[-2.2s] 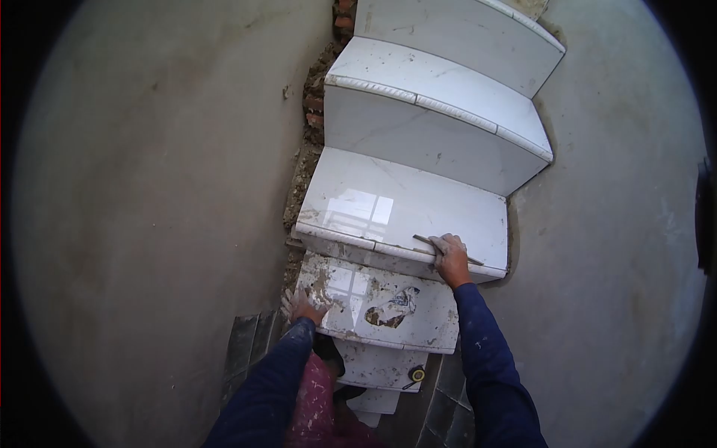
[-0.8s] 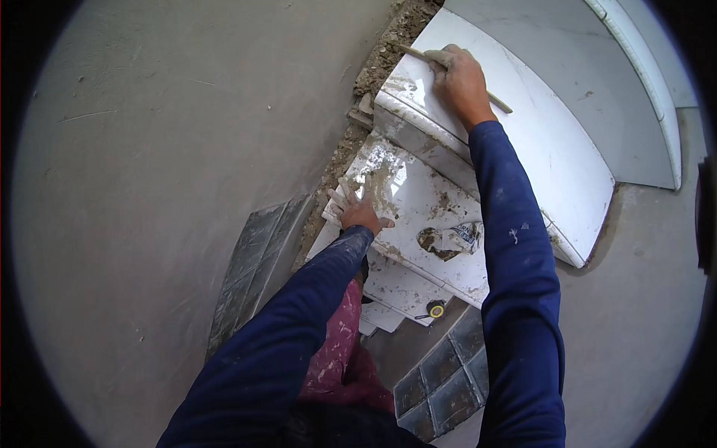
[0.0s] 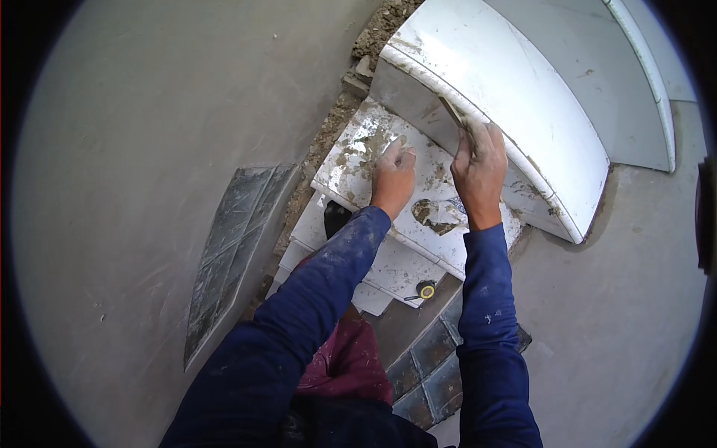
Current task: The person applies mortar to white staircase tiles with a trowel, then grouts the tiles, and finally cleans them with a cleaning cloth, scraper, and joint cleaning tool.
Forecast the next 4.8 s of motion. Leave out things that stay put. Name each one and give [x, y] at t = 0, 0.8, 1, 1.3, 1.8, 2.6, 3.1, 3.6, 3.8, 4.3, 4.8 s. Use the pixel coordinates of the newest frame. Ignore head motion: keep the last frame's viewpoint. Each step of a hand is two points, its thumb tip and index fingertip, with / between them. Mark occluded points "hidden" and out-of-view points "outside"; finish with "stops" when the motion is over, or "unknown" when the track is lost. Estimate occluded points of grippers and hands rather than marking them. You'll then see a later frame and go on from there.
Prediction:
flat metal scraper strip: [459, 121] [475, 145] [448, 118] [417, 93] [417, 95] [413, 95] [469, 142] [448, 130] [454, 146] [511, 253] [538, 239]
left hand: [416, 154]/[408, 143] [454, 138]/[449, 118] [438, 126]/[433, 107] [377, 109]/[388, 100] [369, 110]/[377, 101] [369, 122]/[377, 113] [378, 128]/[384, 121] [404, 142]/[401, 135] [408, 147]/[405, 140] [420, 151]/[418, 142] [545, 166]/[552, 133]
right hand: [467, 137]/[466, 122] [471, 151]/[474, 143] [457, 131]/[459, 122] [427, 107]/[427, 98] [424, 108]/[425, 99] [410, 104]/[411, 96] [463, 148]/[464, 142] [447, 141]/[448, 137] [444, 147]/[444, 145] [522, 238]/[528, 230] [546, 229]/[553, 221]

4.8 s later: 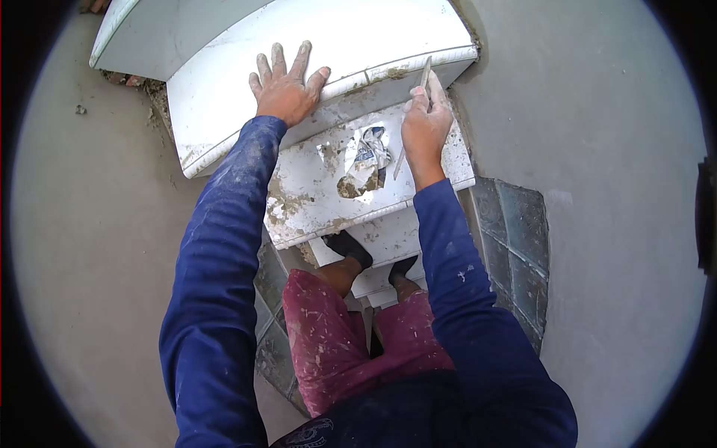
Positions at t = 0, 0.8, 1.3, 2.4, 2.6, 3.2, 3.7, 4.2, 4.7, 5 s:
flat metal scraper strip: [414, 112] [400, 90] [385, 115] [376, 118] [388, 148] [401, 133] [364, 125] [355, 124] [346, 131] [323, 138]
right hand: [405, 97]/[410, 80] [409, 86]/[405, 88] [398, 101]/[395, 100] [377, 119]/[385, 104] [399, 126]/[404, 113] [413, 108]/[412, 103] [386, 96]/[392, 86] [373, 99]/[382, 87] [363, 106]/[372, 91] [333, 115]/[341, 102]

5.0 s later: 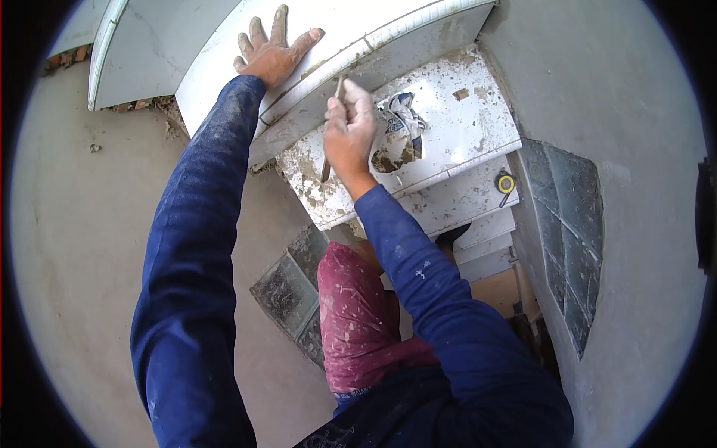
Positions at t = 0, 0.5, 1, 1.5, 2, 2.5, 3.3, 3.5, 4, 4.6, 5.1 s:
flat metal scraper strip: [333, 123] [329, 121] [349, 104] [347, 111] [344, 131] [413, 67] [316, 117] [334, 97] [296, 120] [366, 95] [366, 30]
right hand: [338, 96]/[346, 79] [337, 89]/[349, 75] [355, 76]/[367, 60] [360, 78]/[368, 64] [348, 100]/[348, 89] [426, 56]/[430, 53] [326, 98]/[330, 103] [323, 97]/[326, 102] [289, 125]/[293, 129] [364, 91]/[362, 83] [345, 47]/[328, 44]

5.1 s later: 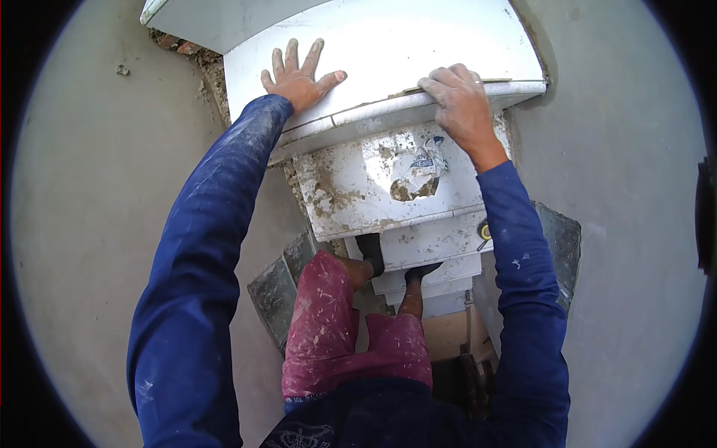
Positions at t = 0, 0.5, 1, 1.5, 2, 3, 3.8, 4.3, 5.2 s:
flat metal scraper strip: [464, 85] [454, 82] [448, 88] [462, 90] [394, 101] [486, 89] [509, 88] [514, 85] [355, 114]
right hand: [442, 91]/[427, 81] [438, 93]/[423, 84] [433, 100]/[417, 88] [446, 108]/[428, 89] [378, 119]/[361, 106] [470, 104]/[460, 87] [508, 101]/[501, 82] [515, 99]/[507, 81] [335, 132]/[325, 119]

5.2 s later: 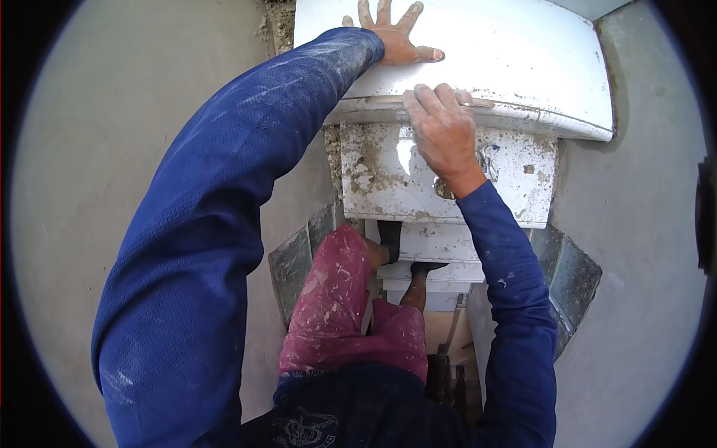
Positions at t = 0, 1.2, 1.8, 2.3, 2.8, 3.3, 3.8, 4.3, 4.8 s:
flat metal scraper strip: [446, 102] [498, 98] [456, 121] [418, 115] [440, 122] [374, 116] [328, 120] [326, 128] [548, 135]
left hand: [437, 62]/[418, 7] [434, 61]/[413, 7] [431, 43]/[410, 1] [425, 33]/outside stops
right hand: [419, 114]/[412, 97] [498, 101]/[493, 91] [453, 121]/[453, 114] [421, 126]/[420, 120] [432, 121]/[428, 118] [389, 121]/[391, 115] [332, 130]/[333, 127] [328, 132]/[329, 128] [548, 146]/[547, 136]

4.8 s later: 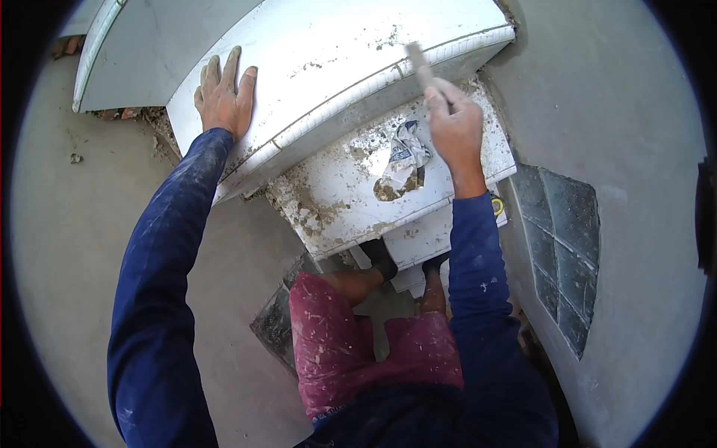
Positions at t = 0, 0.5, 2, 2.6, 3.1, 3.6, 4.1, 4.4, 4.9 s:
flat metal scraper strip: [427, 81] [422, 71] [383, 96] [483, 109] [473, 102] [485, 126] [489, 147] [498, 152] [494, 145]
right hand: [433, 91]/[428, 82] [436, 79]/[433, 71] [391, 98]/[389, 89] [482, 110]/[484, 106] [473, 107]/[475, 101] [487, 134]/[488, 125] [484, 156]/[492, 133] [495, 158]/[500, 137] [489, 159]/[496, 139]

